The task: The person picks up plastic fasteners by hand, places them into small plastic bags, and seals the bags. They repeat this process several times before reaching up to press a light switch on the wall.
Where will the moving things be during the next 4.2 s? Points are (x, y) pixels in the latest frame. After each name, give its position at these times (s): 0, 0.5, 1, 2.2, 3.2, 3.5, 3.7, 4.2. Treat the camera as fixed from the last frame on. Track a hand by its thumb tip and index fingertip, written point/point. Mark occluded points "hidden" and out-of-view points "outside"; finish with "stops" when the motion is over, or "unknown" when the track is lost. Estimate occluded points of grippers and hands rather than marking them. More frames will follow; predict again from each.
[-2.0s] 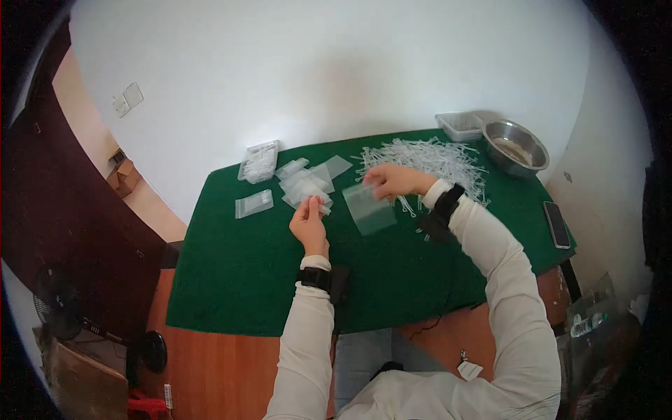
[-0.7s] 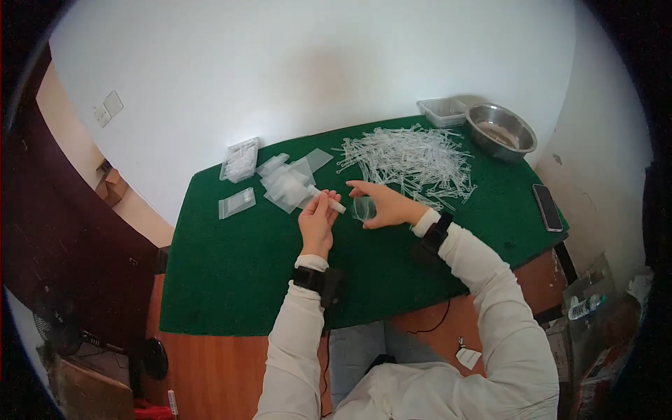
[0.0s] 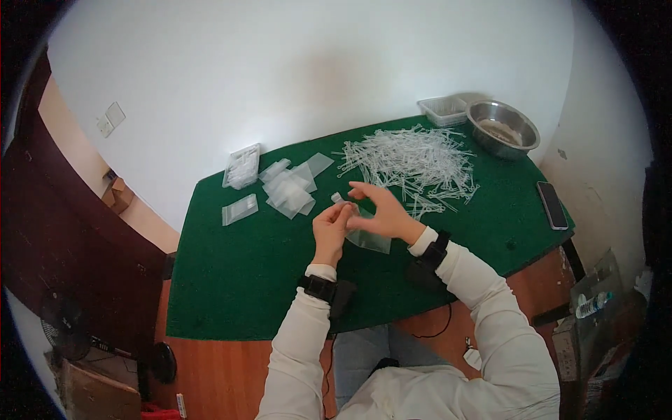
clear zip bag: (369, 233) (376, 252) (373, 248) (354, 215) (357, 225) (358, 227) (362, 227) (376, 238)
bunch of white plastic fasteners: (344, 207) (369, 228) (372, 228) (354, 218) (358, 230) (360, 232) (363, 232) (377, 240)
left hand: (349, 208)/(353, 203) (370, 226)/(372, 222) (361, 233)/(362, 225) (332, 203)/(331, 199) (341, 208)/(347, 207) (344, 209)/(349, 208) (344, 209)/(347, 207) (352, 215)/(352, 216)
right hand: (354, 221)/(352, 182) (364, 211)/(362, 210) (371, 211)/(370, 208) (366, 209)/(362, 213) (362, 216)/(364, 217) (365, 208)/(367, 213) stops

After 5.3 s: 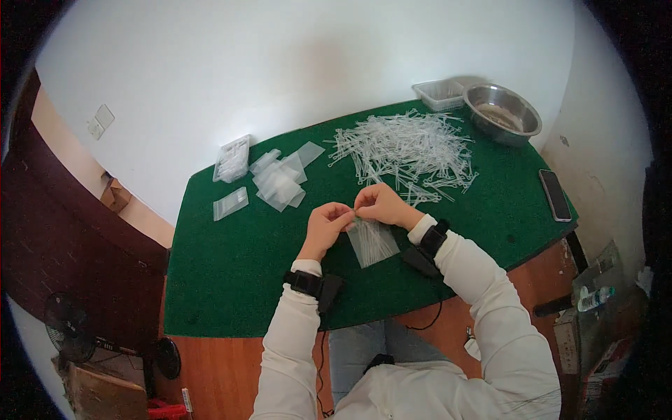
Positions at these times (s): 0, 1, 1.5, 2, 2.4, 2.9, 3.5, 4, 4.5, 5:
clear zip bag: (371, 238) (358, 232) (354, 248) (356, 249) (355, 249) (357, 245) (363, 235) (365, 228) (366, 229) (373, 241)
bunch of white plastic fasteners: (371, 240) (358, 236) (353, 251) (354, 251) (354, 251) (357, 248) (363, 238) (365, 232) (366, 233) (372, 243)
left hand: (351, 213)/(351, 213) (339, 211)/(339, 209) (350, 218)/(348, 211) (351, 218)/(349, 216) (348, 219)/(346, 217) (346, 219)/(344, 216) (341, 216)/(339, 213) (337, 214)/(336, 213) (338, 216)/(337, 213) (347, 219)/(347, 217)
right hand: (360, 213)/(358, 212) (367, 201)/(367, 202) (357, 216)/(357, 214) (356, 217)/(356, 215) (357, 216)/(357, 214) (360, 211)/(360, 210) (367, 204)/(368, 203) (371, 199)/(371, 196) (369, 196)/(368, 193) (358, 217)/(357, 213)

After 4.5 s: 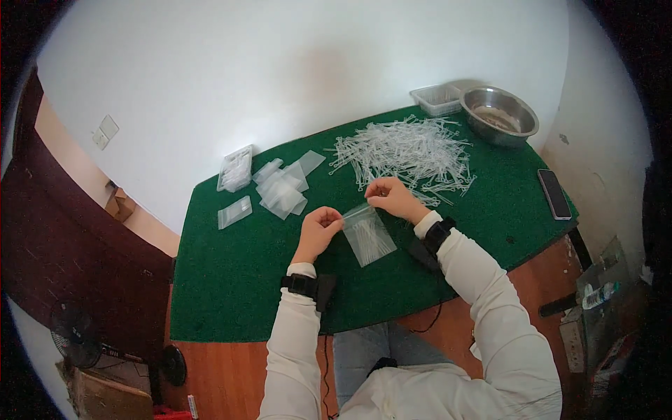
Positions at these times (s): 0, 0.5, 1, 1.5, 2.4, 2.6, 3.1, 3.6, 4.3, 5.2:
clear zip bag: (368, 234) (374, 246) (373, 249) (373, 248) (357, 236) (357, 237) (353, 254) (354, 255) (356, 244) (362, 238)
bunch of white plastic fasteners: (368, 238) (373, 248) (372, 251) (372, 250) (358, 241) (357, 241) (352, 256) (353, 257) (356, 249) (362, 242)
right hand: (369, 202)/(368, 200) (359, 223)/(358, 219) (358, 225)/(359, 222) (359, 224)/(359, 221) (369, 210)/(368, 208) (369, 211)/(368, 208) (357, 224)/(357, 221) (356, 225)/(356, 222) (363, 215)/(364, 213) (367, 207)/(363, 199)

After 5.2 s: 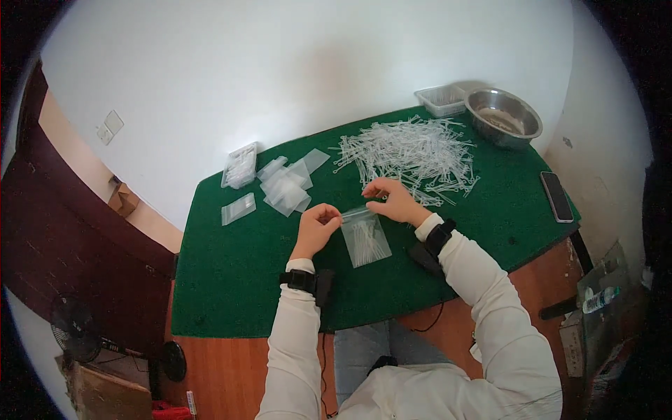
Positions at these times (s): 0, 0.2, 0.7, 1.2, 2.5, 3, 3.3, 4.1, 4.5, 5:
clear zip bag: (365, 236) (368, 240) (374, 247) (375, 248) (360, 235) (356, 251) (357, 253) (359, 244) (361, 239) (364, 233)
bunch of white plastic fasteners: (365, 240) (368, 244) (373, 249) (374, 250) (360, 239) (355, 253) (356, 255) (358, 247) (362, 243) (364, 238)
left hand: (337, 219)/(337, 218) (342, 221)/(342, 220) (351, 225)/(350, 223) (351, 226)/(350, 223) (334, 217)/(332, 215) (356, 223)/(353, 221) (355, 224)/(353, 223) (346, 221)/(345, 220) (339, 220)/(338, 219) (337, 218)/(337, 216)
right hand: (371, 206)/(368, 198) (365, 215)/(361, 207) (361, 225)/(359, 220) (363, 226)/(361, 221) (370, 209)/(369, 207) (360, 220)/(363, 218) (361, 223)/(362, 219) (367, 215)/(367, 213) (370, 211)/(371, 208) (372, 207)/(373, 204)

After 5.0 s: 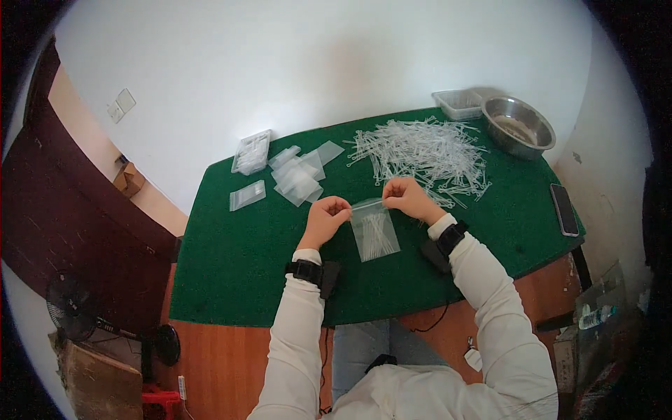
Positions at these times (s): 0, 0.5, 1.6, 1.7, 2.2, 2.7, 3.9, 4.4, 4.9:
clear zip bag: (374, 230) (384, 241) (365, 214) (361, 207) (355, 208) (297, 204) (247, 202) stops
bunch of white plastic fasteners: (374, 234) (383, 243) (365, 218) (361, 211) (356, 210) (299, 208) (250, 201) stops
stack of empty clear plastic bags: (298, 183) (298, 183) (298, 183) (298, 183) (298, 183) (298, 183) (298, 183) (298, 178) (309, 174)
left hand: (348, 213)/(349, 211) (361, 220)/(360, 217) (338, 201)/(338, 199) (333, 198)/(334, 196) (337, 198)/(340, 202) (280, 209)/(283, 208) (273, 197)/(260, 183) (322, 204)/(302, 182) (335, 199)/(324, 179)
right hand: (384, 204)/(385, 201) (375, 216)/(374, 213) (380, 203)/(378, 198) (377, 209)/(374, 204) (375, 213)/(375, 212) (379, 205)/(381, 207) (376, 206)/(377, 207) (380, 211)/(381, 212) (385, 210)/(386, 211)

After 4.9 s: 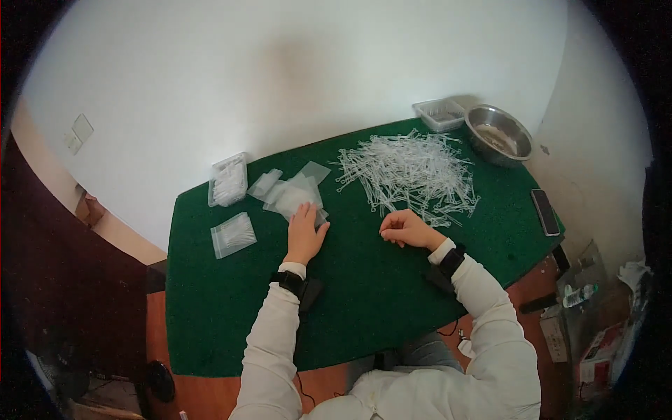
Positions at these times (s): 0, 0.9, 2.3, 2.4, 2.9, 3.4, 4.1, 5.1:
stack of empty clear plastic bags: (300, 203) (311, 220) (330, 216) stops
single white plastic fastener: hidden hidden hidden hidden hidden (398, 216) (389, 229) (373, 242)
left hand: (326, 225)/(312, 204) (314, 209)/(313, 202) (365, 238)/(363, 223) (367, 240)/(367, 227) (361, 238)/(361, 231) (361, 235)/(361, 229) (382, 242)/(382, 235) (361, 230)/(368, 231)
right hand: (384, 234)/(385, 235) (379, 225)/(381, 225) (413, 214)/(418, 209) (416, 214)/(420, 207) (416, 217)/(418, 213) (405, 220)/(403, 217) (399, 227)/(401, 224) (387, 240)/(389, 238)

